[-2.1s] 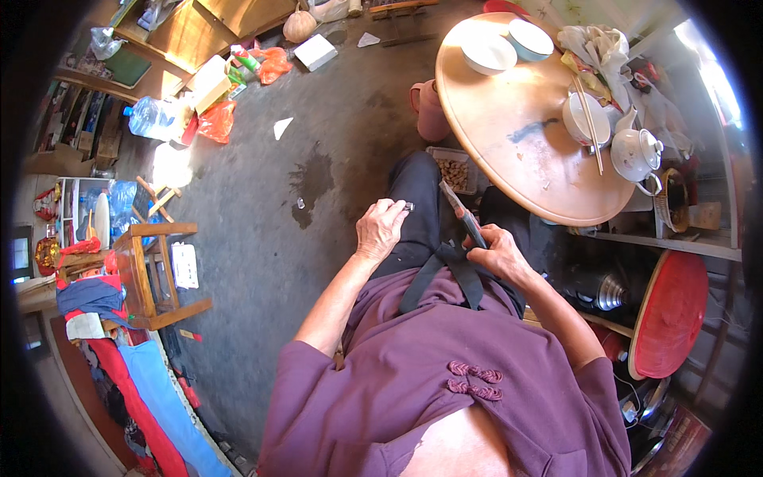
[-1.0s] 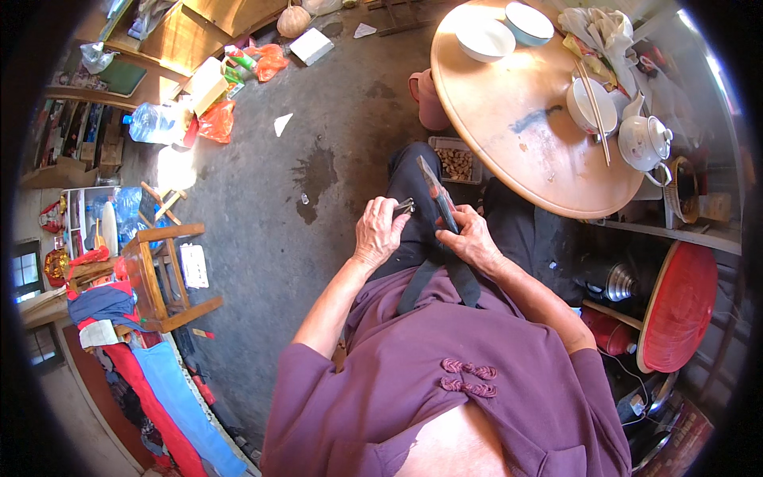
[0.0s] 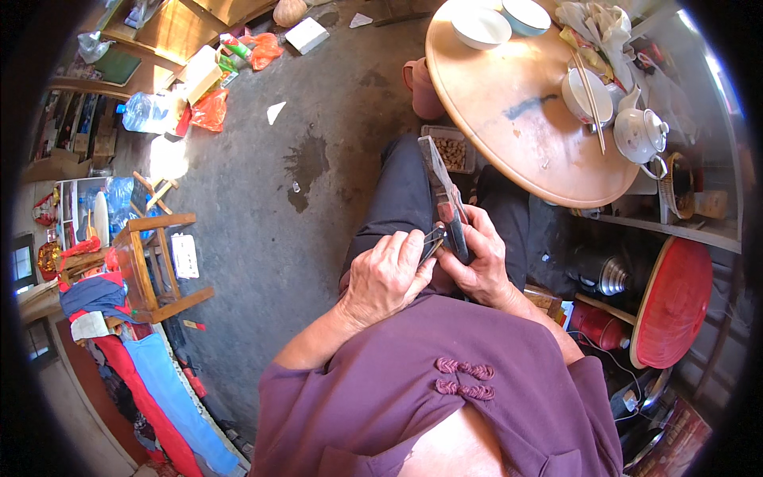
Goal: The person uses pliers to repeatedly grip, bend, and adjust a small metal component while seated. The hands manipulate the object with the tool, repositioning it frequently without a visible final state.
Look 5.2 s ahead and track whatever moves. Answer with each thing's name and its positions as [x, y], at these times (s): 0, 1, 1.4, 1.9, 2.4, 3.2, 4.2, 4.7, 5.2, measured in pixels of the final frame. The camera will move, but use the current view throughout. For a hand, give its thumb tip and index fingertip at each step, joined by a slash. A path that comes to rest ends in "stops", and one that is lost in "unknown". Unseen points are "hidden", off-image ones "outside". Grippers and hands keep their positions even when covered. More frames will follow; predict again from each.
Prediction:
pliers with red and black handles: [445, 199] [444, 209] [452, 207] [458, 216] [483, 220] [461, 209] [464, 208] [465, 222] [490, 215]
small metal nail clipper: [430, 242] [430, 261] [432, 263] [438, 280] [454, 279] [443, 260] [434, 265] [437, 269] [447, 264]
left hand: [426, 262]/[418, 234] [430, 284]/[423, 246] [432, 286]/[426, 246] [454, 306]/[434, 259] [441, 289]/[441, 266] [435, 269]/[435, 258] [455, 290]/[438, 255] [435, 282]/[437, 261] [434, 280]/[441, 255]
right hand: [441, 251]/[443, 216] [445, 263]/[444, 242] [449, 264]/[446, 240] [454, 279]/[449, 252] [458, 284]/[457, 258] [454, 264]/[454, 249] [451, 261]/[454, 248] [455, 271]/[453, 255] [462, 264]/[464, 257]

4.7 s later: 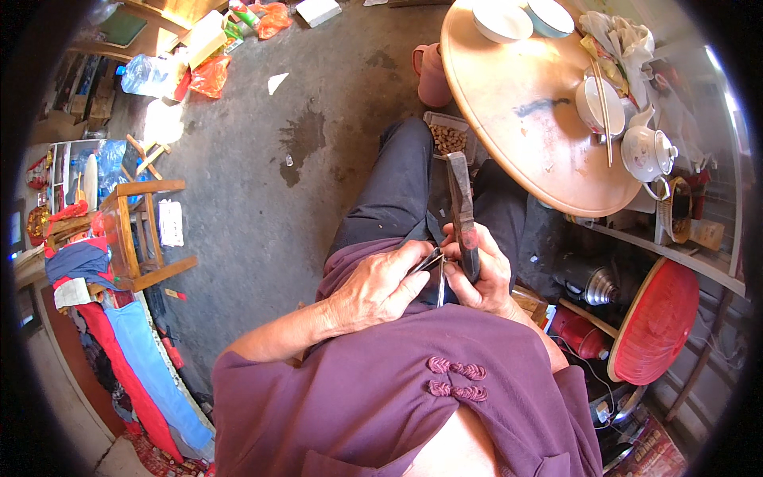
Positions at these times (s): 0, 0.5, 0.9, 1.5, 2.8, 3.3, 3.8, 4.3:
pliers with red and black handles: [464, 216] [490, 211] [486, 209] [516, 204] [517, 202] [504, 210] [490, 222] [477, 232]
small metal nail clipper: [429, 261] [440, 257] [437, 254] [453, 243] [460, 237] [452, 247] [442, 263] [439, 269]
left hand: [426, 275]/[430, 253] [425, 272]/[435, 247] [425, 265]/[433, 246] [446, 258]/[454, 240] [437, 251]/[454, 221] [430, 260]/[448, 236] [422, 273]/[442, 255] [422, 278]/[435, 266]
right hand: [447, 265]/[448, 248] [455, 258]/[459, 251] [452, 260]/[456, 251] [462, 242]/[471, 234] [467, 246]/[474, 237] [457, 258]/[467, 247] [447, 273]/[462, 254] [443, 279]/[454, 253]

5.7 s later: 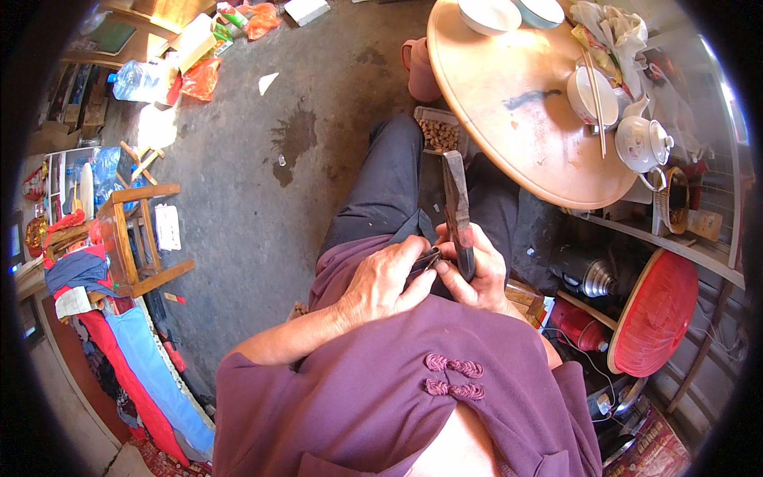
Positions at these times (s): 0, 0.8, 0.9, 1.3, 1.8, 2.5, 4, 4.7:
pliers with red and black handles: [459, 215] [482, 241] [479, 242] [459, 264] [449, 270] [449, 255] [435, 264] [433, 273]
small metal nail clipper: [424, 261] [391, 250] [388, 248] [375, 239] [357, 246] [359, 250] [360, 255] [365, 263]
left hand: [430, 276]/[422, 252] [391, 265]/[393, 239] [388, 265]/[389, 238] [376, 251]/[371, 231] [362, 259]/[355, 237] [366, 264]/[362, 234] [361, 266]/[360, 251] [363, 273]/[363, 259]
right hand: [436, 266]/[441, 249] [512, 279]/[499, 257] [511, 279]/[496, 258] [493, 306]/[475, 294] [488, 303]/[472, 284] [480, 287]/[471, 274] [482, 295]/[457, 282] [474, 301]/[452, 282]

